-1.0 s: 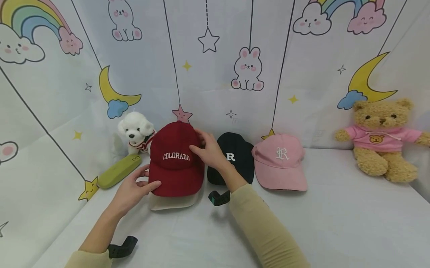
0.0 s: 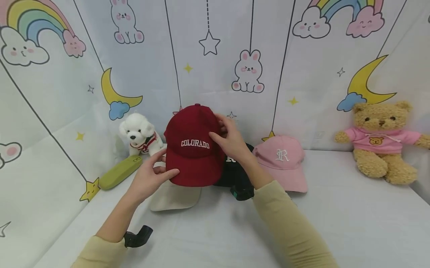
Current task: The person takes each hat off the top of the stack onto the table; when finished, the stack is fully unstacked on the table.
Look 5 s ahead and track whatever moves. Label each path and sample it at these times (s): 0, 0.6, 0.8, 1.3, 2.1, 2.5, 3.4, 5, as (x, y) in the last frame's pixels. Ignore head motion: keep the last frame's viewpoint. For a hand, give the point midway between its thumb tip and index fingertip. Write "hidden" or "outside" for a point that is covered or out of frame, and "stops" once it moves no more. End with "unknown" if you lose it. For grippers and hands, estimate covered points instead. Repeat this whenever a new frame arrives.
dark red Colorado cap: (195, 147) (219, 146) (224, 146) (239, 144) (277, 140) (292, 140) (325, 146) (337, 162)
left hand: (174, 160) (198, 157) (203, 157) (218, 155) (254, 152) (270, 151) (304, 156) unknown
right hand: (212, 124) (237, 124) (242, 124) (258, 121) (300, 116) (315, 116) (351, 121) (357, 140)

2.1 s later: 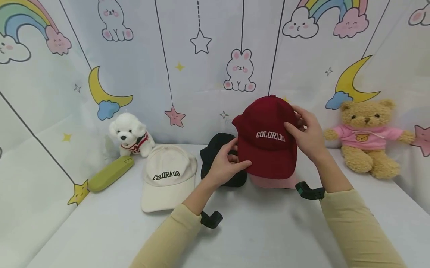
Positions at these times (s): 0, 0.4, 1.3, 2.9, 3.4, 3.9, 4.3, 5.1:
dark red Colorado cap: (269, 138) (283, 138) (315, 143) (326, 159) (323, 161) stops
left hand: (247, 150) (261, 150) (294, 154) unknown
right hand: (291, 115) (305, 115) (338, 120) (344, 137) (340, 141) (339, 143) (336, 148) (324, 158)

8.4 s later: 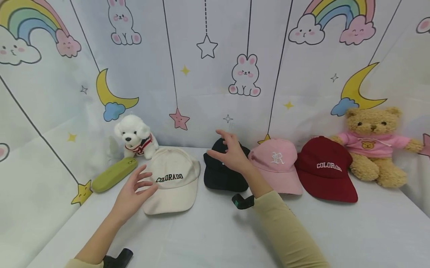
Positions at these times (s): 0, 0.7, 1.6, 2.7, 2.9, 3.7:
left hand: (152, 175) (146, 182) (148, 188) stops
right hand: (213, 141) (194, 147) (188, 158) (183, 153) (185, 151) unknown

